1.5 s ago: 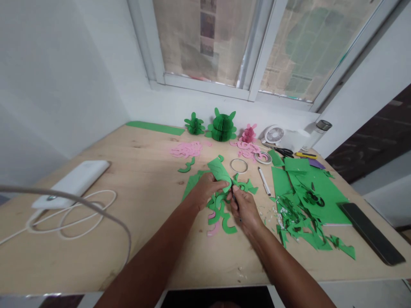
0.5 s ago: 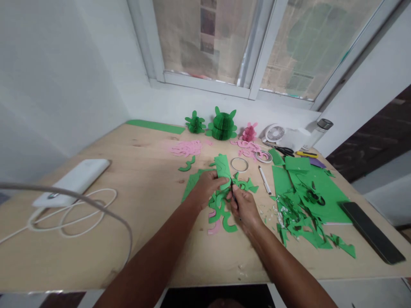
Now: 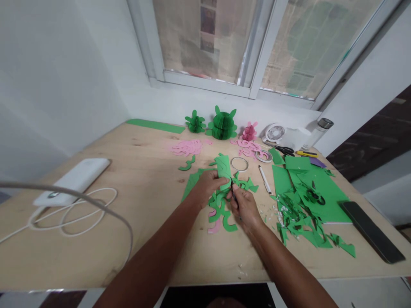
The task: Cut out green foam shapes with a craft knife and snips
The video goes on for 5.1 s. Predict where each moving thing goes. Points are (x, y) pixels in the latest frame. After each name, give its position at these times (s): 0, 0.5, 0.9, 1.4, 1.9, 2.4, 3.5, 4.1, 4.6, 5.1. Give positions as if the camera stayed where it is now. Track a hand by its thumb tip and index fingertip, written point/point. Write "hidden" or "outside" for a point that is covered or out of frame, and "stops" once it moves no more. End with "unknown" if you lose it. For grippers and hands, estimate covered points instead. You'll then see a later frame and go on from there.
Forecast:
green foam piece with traced outline: (224, 170) (224, 171) (225, 171) (226, 171) (227, 172) (229, 172) (229, 174) stops

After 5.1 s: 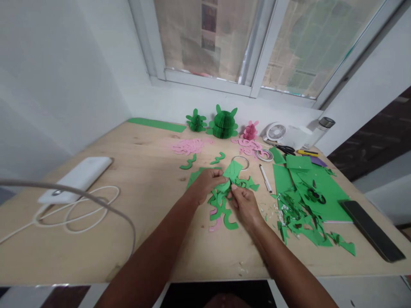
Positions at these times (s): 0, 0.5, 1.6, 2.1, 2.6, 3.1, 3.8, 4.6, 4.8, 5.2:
green foam piece with traced outline: (231, 175) (232, 174) (234, 172) (233, 172) (230, 168) (234, 171) (225, 173) (240, 188) stops
small dark snips: (232, 193) (232, 193) (239, 190) (240, 191) (239, 188) (251, 182) (246, 185) (249, 183) stops
left hand: (231, 180)/(223, 185) (231, 178)/(224, 184) (233, 181)/(229, 183) (234, 181)/(227, 182) (232, 178)/(224, 177) (236, 180)/(227, 179) (230, 173)/(225, 174) (244, 192)/(242, 192) (245, 193)/(241, 197) (245, 193)/(241, 197)
right hand: (233, 184)/(230, 199) (234, 184)/(230, 198) (240, 181)/(238, 200) (240, 181)/(238, 200) (239, 182)/(239, 198) (240, 182)/(240, 182) (237, 187)/(238, 192) (239, 185)/(238, 188) (238, 185)/(240, 190) (239, 185)/(238, 185)

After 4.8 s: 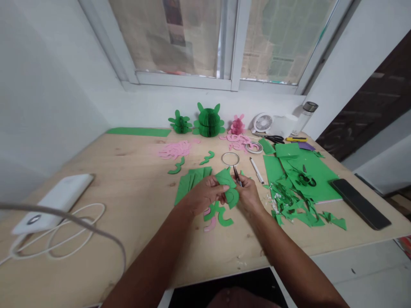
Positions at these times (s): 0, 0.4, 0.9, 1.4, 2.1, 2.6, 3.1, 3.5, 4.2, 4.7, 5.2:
green foam piece with traced outline: (228, 184) (229, 185) (226, 183) (218, 175) (217, 174) (220, 176) (221, 175) (223, 174) (219, 172) stops
small dark snips: (238, 177) (238, 177) (237, 177) (235, 177) (230, 183) (232, 185) (233, 191) (237, 195) (231, 191) (233, 195) (233, 195)
left hand: (233, 188)/(230, 192) (233, 189)/(231, 193) (231, 187)/(231, 189) (223, 177)/(222, 181) (222, 175)/(220, 182) (224, 178)/(223, 177) (221, 171)/(217, 182) (223, 177)/(219, 181) (222, 176)/(218, 179) stops
right hand: (227, 182)/(230, 186) (226, 181)/(226, 181) (224, 182)/(224, 182) (227, 180)/(231, 187) (220, 189)/(226, 196) (221, 187)/(219, 193) (224, 182)/(226, 192) (231, 178)/(228, 195) (228, 180)/(221, 189) (227, 180)/(225, 195) (225, 182)/(222, 192)

